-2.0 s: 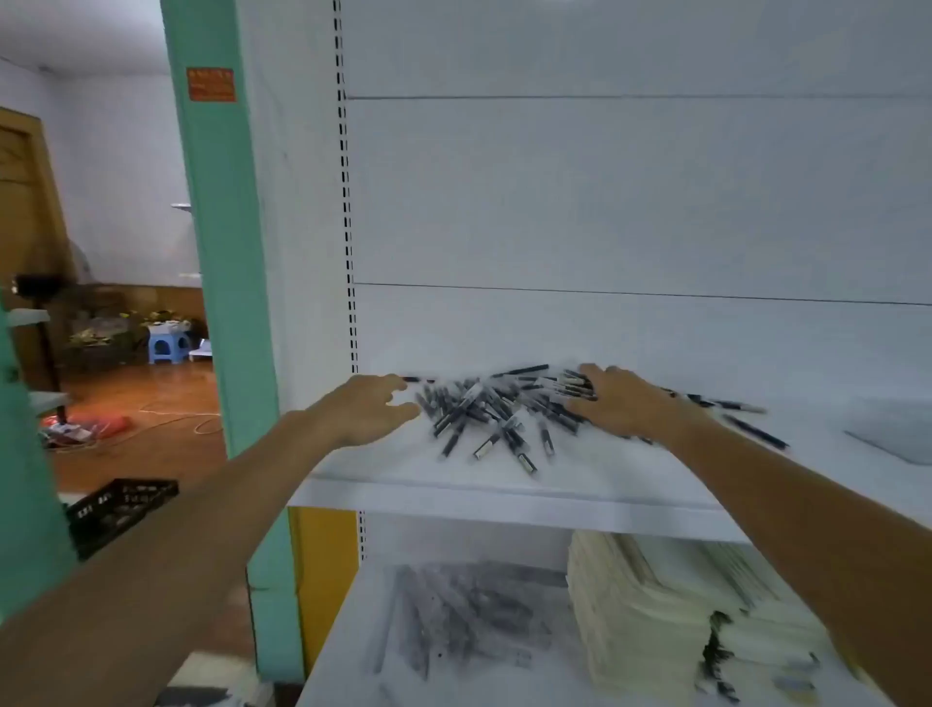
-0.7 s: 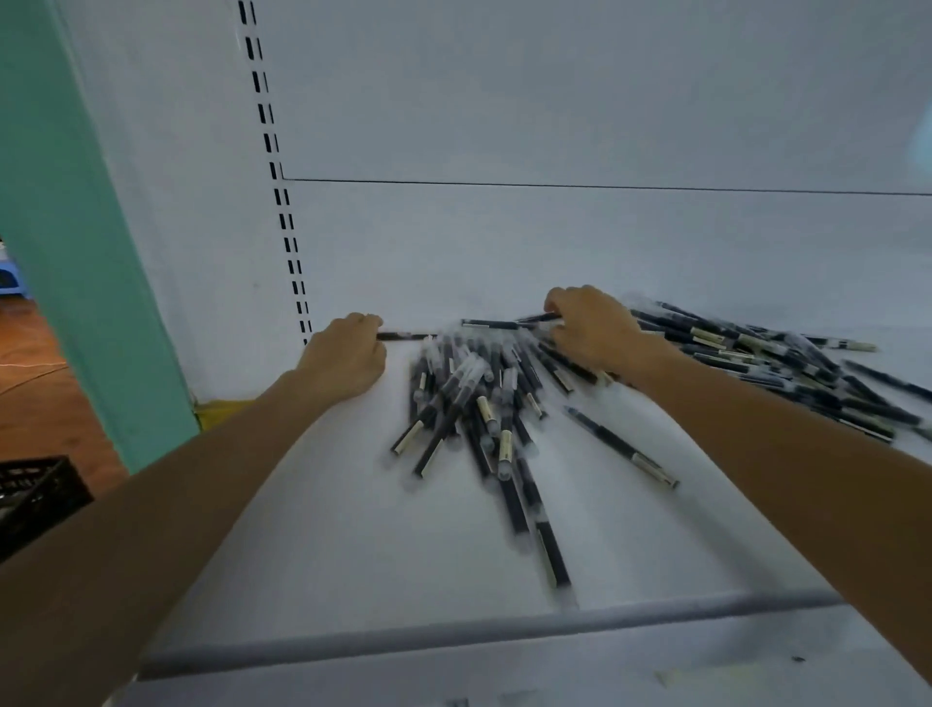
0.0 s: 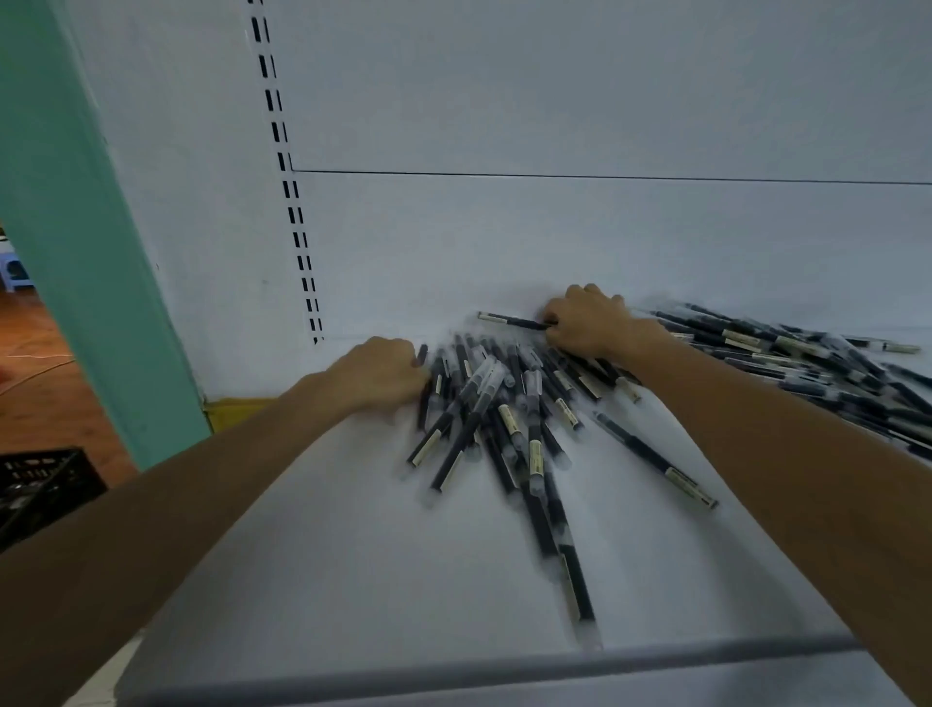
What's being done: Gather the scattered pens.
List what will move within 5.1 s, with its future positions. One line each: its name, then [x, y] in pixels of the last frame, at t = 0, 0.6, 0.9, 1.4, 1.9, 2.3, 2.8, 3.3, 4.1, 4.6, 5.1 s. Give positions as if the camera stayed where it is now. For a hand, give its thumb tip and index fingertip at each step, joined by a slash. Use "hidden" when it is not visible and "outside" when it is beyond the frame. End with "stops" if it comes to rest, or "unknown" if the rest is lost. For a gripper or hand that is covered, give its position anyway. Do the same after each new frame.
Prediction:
pile of black pens: [495, 405] [496, 394] [498, 398] [504, 396] [512, 386] [513, 379] [515, 383] [536, 383] [545, 388] [546, 389] [532, 390]
left hand: [423, 358]/[402, 379] [451, 371]/[424, 376] [486, 358]/[431, 357] [515, 395]/[436, 361] [497, 387]/[433, 358] [484, 374]/[427, 353] [470, 341]/[414, 341] [532, 344]/[437, 330] [539, 356]/[477, 332] [530, 375]/[519, 374] [507, 352]/[475, 326]
right hand: [550, 327]/[545, 321] [516, 249]/[527, 262] [549, 348]/[578, 350] [569, 364]/[573, 370] [523, 507]/[491, 463] [638, 412]/[665, 442] [579, 352]/[598, 331] [616, 341]/[645, 375] [600, 316]/[598, 347] [571, 339]/[576, 322] [570, 332]/[588, 324]

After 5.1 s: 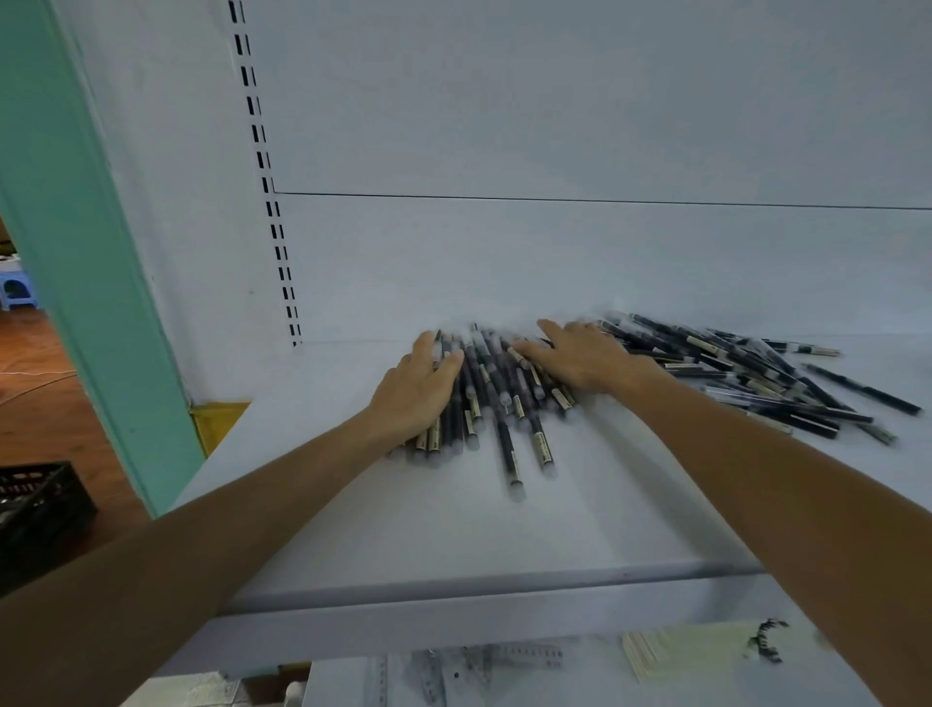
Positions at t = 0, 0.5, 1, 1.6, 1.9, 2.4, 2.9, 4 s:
pile of black pens: [488, 388] [488, 387] [484, 392] [469, 409] [487, 399] [495, 399] [506, 398] [521, 397]
loose bunch of black pens: [728, 372] [728, 372] [728, 372] [728, 372] [728, 372] [744, 360] [754, 361] [778, 356]
left hand: [456, 348]/[434, 328] [468, 341]/[435, 332] [482, 342]/[432, 319] [483, 328]/[486, 344] [506, 368]/[457, 325] [513, 373]/[460, 328] [546, 378]/[505, 363] [536, 379]/[482, 330]
right hand: [518, 334]/[541, 330] [523, 333]/[529, 350] [494, 327]/[492, 345] [491, 326]/[501, 345] [574, 379]/[556, 335] [604, 370]/[610, 356] [528, 306]/[538, 333] [578, 347]/[582, 314]

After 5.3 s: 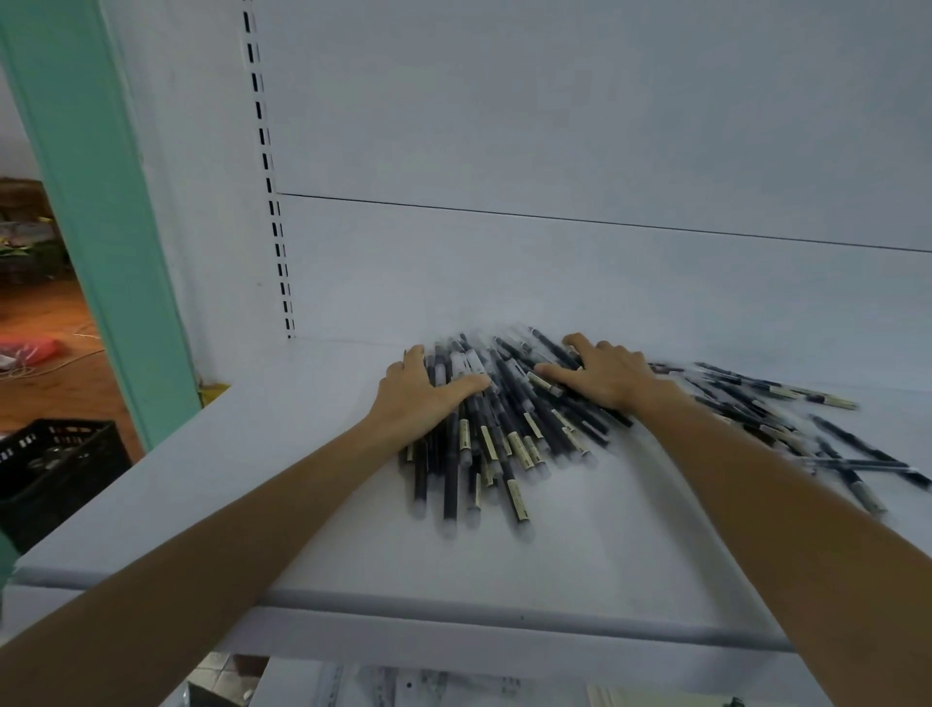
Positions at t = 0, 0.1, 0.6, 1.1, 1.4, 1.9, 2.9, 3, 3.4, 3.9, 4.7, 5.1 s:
left hand: [489, 372]/[421, 339] [493, 372]/[425, 338] [491, 355]/[422, 339] [490, 363]/[423, 331] [487, 369]/[425, 331] [485, 349]/[434, 344] [482, 358]/[429, 337] [481, 354]/[429, 336] [471, 341]/[410, 329] [488, 341]/[421, 331] [478, 335]/[430, 317] [455, 362]/[401, 324]
right hand: [534, 365]/[565, 343] [520, 357]/[555, 337] [507, 325]/[535, 348] [554, 357]/[573, 353] [600, 463]/[593, 395] [625, 463]/[623, 427] [623, 324]/[614, 316] [599, 316]/[590, 305] [590, 327]/[619, 330] [551, 331]/[569, 376] [526, 309]/[547, 326] [583, 358]/[617, 357]

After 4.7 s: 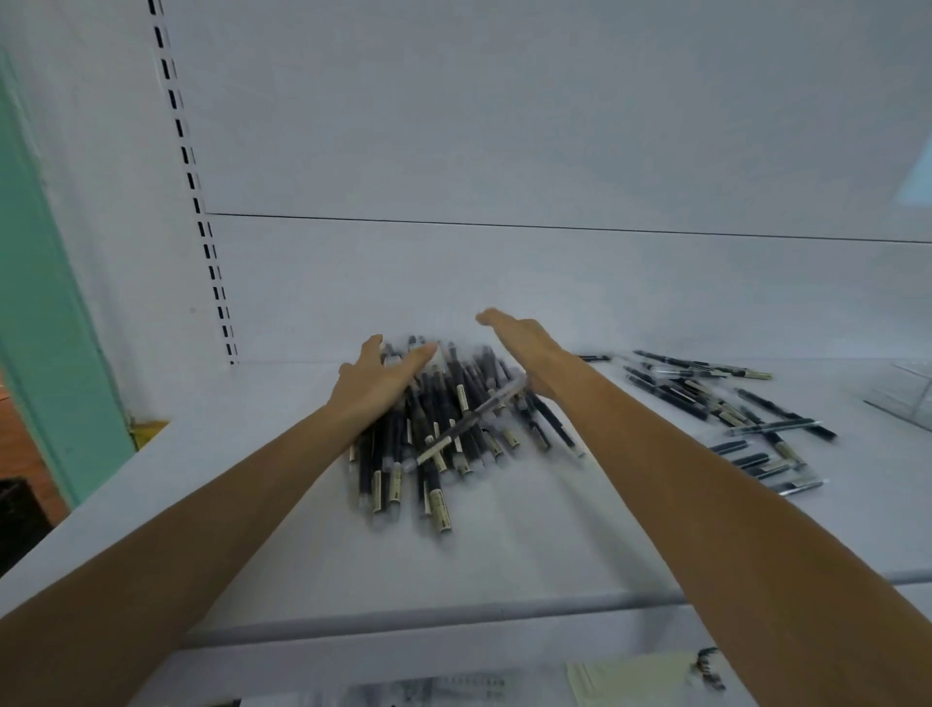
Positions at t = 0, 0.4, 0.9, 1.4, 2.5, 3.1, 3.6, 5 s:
loose bunch of black pens: [714, 401] [714, 401] [714, 401] [714, 401] [683, 381] [612, 366] [569, 384] [569, 384]
left hand: [432, 343]/[381, 330] [412, 372]/[353, 339] [469, 436]/[398, 361] [400, 405]/[352, 383] [456, 394]/[368, 356] [458, 393]/[377, 356] [456, 393]/[377, 355] [475, 358]/[448, 326]
right hand: [477, 314]/[497, 329] [535, 356]/[565, 352] [570, 357]/[570, 334] [528, 380]/[545, 415] [633, 380]/[655, 347] [594, 361]/[599, 351] [559, 338]/[554, 320] [665, 340]/[668, 367]

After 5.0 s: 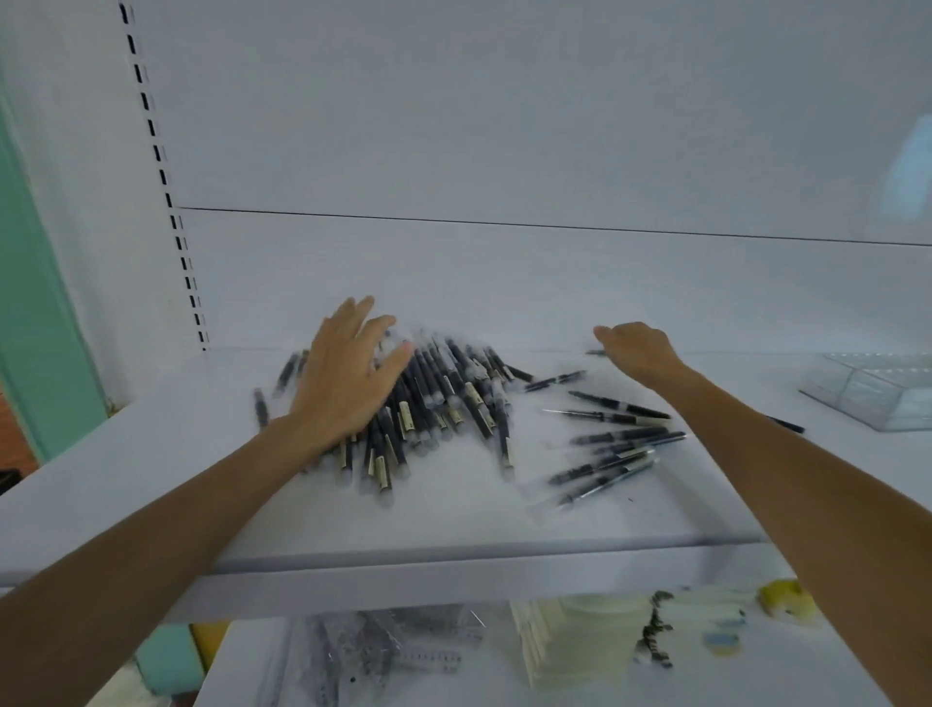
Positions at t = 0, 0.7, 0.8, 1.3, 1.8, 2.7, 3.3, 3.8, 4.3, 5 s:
pile of black pens: [415, 401] [415, 401] [415, 401] [415, 401] [415, 401] [415, 401] [393, 394] [398, 396] [387, 400] [383, 398]
loose bunch of black pens: [612, 437] [635, 424] [641, 420] [606, 383] [549, 371] [498, 378] hidden hidden hidden hidden
left hand: [411, 340]/[395, 312] [662, 457]/[630, 378] [667, 455]/[628, 389] [631, 396]/[620, 392] [585, 384]/[570, 375] [481, 295]/[514, 312] [330, 303]/[304, 335] [350, 348]/[311, 337] [377, 366]/[336, 339] [309, 333]/[312, 327]
right hand: [605, 329]/[611, 356] [687, 411]/[676, 400] [684, 413]/[671, 392] [646, 375]/[629, 359] [634, 362]/[639, 364] [482, 312]/[490, 343] [477, 338]/[495, 339] [464, 342]/[503, 339] [446, 331]/[470, 353] [499, 350]/[508, 370]

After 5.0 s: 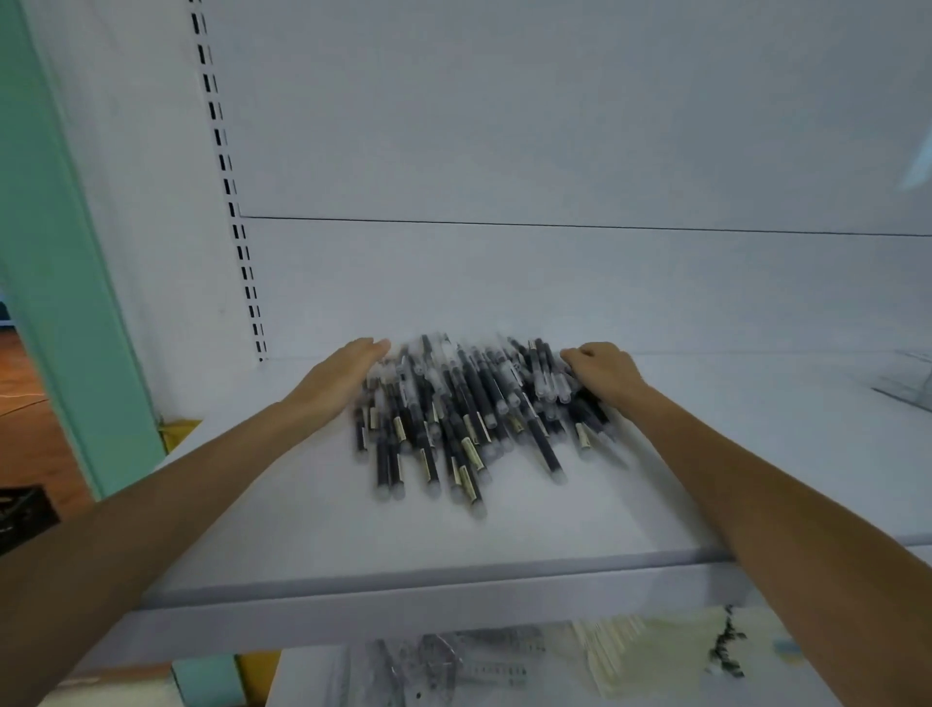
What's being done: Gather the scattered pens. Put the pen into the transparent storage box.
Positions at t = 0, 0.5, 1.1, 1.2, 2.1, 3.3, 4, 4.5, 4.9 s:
pair of black pens: hidden hidden hidden hidden [349, 436] [336, 384] outside outside [913, 271]
black pen with clear cap: hidden hidden hidden hidden [403, 372] [484, 373] outside outside outside
left hand: [388, 339]/[381, 334] [331, 384]/[339, 378] [339, 418]/[338, 420] [359, 431]/[344, 437] [330, 449]/[349, 437] [339, 389]/[334, 413] outside outside [926, 276]/outside
right hand: [569, 352]/[584, 372] [576, 336]/[577, 355] [369, 351]/[358, 353] [373, 356]/[355, 364] [393, 347]/[403, 343] [486, 323]/[481, 284] outside outside outside

